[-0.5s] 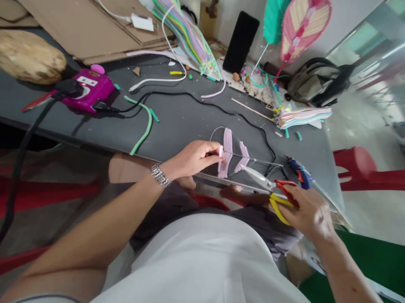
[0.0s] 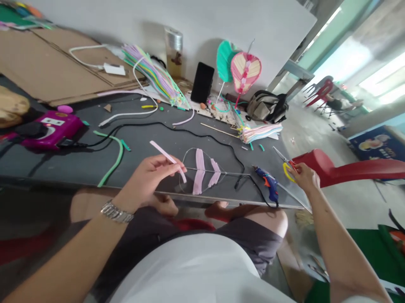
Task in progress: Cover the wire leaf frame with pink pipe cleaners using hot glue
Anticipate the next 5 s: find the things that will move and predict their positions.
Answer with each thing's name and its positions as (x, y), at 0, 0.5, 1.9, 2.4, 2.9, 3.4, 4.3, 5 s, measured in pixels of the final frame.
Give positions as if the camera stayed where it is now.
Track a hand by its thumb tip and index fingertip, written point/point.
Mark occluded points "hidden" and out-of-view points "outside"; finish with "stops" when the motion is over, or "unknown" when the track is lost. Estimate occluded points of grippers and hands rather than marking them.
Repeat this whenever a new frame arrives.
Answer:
short pink pipe cleaner: (168, 157) (211, 207) (185, 169) (212, 180) (228, 179) (234, 181) (229, 175) (233, 182)
wire leaf frame with pink strips: (204, 171) (204, 171) (204, 169) (207, 153) (213, 164) (211, 172) (207, 159) (171, 156)
left hand: (182, 165)/(182, 169) (217, 202)/(208, 211) (182, 195)/(178, 201) (201, 203)/(198, 205) (213, 199)/(213, 200) (214, 203)/(211, 202) (190, 181)/(194, 183) (202, 182)/(202, 175)
right hand: (288, 165)/(294, 170) (241, 185)/(240, 185) (230, 170)/(228, 171) (215, 189)/(221, 190) (209, 205)/(211, 203) (226, 191)/(228, 195) (241, 189)/(237, 187) (249, 196)/(247, 195)

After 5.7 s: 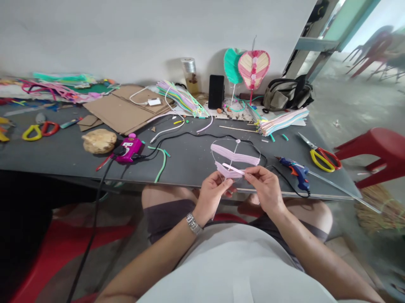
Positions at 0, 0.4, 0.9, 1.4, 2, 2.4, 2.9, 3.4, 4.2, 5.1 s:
short pink pipe cleaner: (236, 170) (232, 173) (228, 173) (227, 177) (228, 181) (231, 182) (234, 183) (233, 184) (233, 186) (230, 185)
wire leaf frame with pink strips: (233, 161) (237, 162) (234, 166) (234, 167) (231, 167) (234, 167) stops
left hand: (235, 180)/(232, 176) (236, 183)/(235, 181) (235, 179)/(235, 182) (236, 180)/(235, 183) (234, 179)/(233, 182) (233, 181)/(235, 181) (234, 180)/(234, 185) (234, 181)/(233, 188) stops
right hand: (244, 174)/(244, 174) (249, 178)/(244, 182) (243, 177)/(235, 180) (242, 180)/(235, 185) (247, 188)/(247, 191) (252, 187)/(251, 195) (255, 187)/(251, 189) (257, 183)/(256, 189) (255, 181)/(257, 187) (242, 187)/(237, 189)

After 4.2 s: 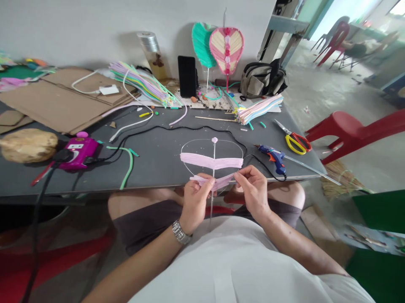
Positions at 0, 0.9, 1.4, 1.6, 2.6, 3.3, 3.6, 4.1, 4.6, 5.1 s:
short pink pipe cleaner: (213, 181) (209, 180) (209, 179) (209, 179) (211, 178) (212, 182) (205, 179) (207, 185) (206, 184) (207, 191)
wire leaf frame with pink strips: (214, 164) (213, 164) (215, 164) (216, 165) (212, 161) (215, 163) (210, 164) (209, 170) (206, 170) (203, 170)
left hand: (213, 179)/(215, 185) (214, 177)/(213, 184) (213, 178)/(215, 186) (214, 178)/(217, 186) (209, 174)/(212, 180) (212, 175)/(214, 183) (209, 175)/(210, 184) (213, 190)/(214, 187) (210, 189)/(209, 187) (208, 191)/(203, 193)
right hand: (235, 173)/(238, 178) (221, 181)/(217, 183) (220, 183)/(218, 187) (221, 182)/(220, 189) (242, 168)/(237, 171) (233, 175)/(231, 182) (214, 177)/(218, 185) (216, 178)/(216, 183) (217, 177)/(216, 183) (217, 193)/(214, 198)

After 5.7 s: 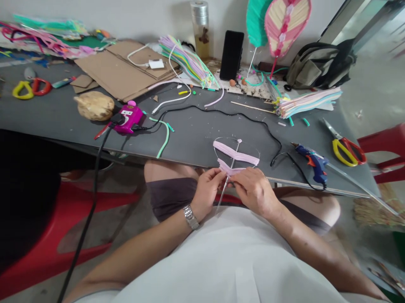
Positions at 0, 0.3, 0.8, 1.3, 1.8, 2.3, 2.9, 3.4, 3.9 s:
short pink pipe cleaner: (228, 175) (228, 176) (228, 176) (234, 178) (239, 175) (233, 172) (236, 173) (237, 177) (234, 176)
wire leaf frame with pink strips: (234, 157) (237, 158) (236, 159) (240, 149) (254, 152) (248, 149) (251, 152) (250, 152) (246, 151)
right hand: (238, 182)/(231, 186) (237, 181)/(232, 186) (235, 184)/(230, 188) (244, 185)/(246, 192) (237, 178)/(236, 180) (233, 175)/(233, 177) (233, 174)/(241, 176) (232, 175)/(241, 179) (231, 176)/(239, 179)

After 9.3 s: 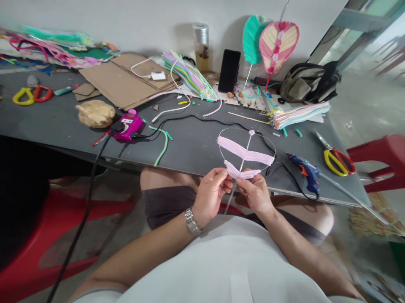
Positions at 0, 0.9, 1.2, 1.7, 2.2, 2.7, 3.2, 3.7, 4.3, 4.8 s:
short pink pipe cleaner: (235, 178) (235, 178) (235, 178) (235, 178) (236, 178) (238, 183) (238, 186) (237, 177) (240, 179) (242, 179)
wire leaf frame with pink strips: (245, 155) (248, 157) (248, 157) (250, 157) (250, 157) (246, 159) (248, 163) (251, 163) (255, 168) (259, 169)
left hand: (230, 171)/(227, 175) (233, 171)/(226, 168) (234, 171)/(228, 169) (235, 173)/(231, 172) (237, 175)/(234, 172) (235, 175)/(232, 173) (238, 175)/(232, 175) (241, 179)/(235, 178) (245, 181)/(240, 183) (247, 184)/(241, 184)
right hand: (236, 178)/(242, 183) (234, 178)/(241, 186) (234, 179)/(241, 187) (235, 179)/(243, 188) (237, 178)/(242, 185) (237, 182)/(237, 181) (237, 194)/(244, 201) (240, 184)/(240, 189) (241, 189)/(244, 195) (244, 189)/(243, 195)

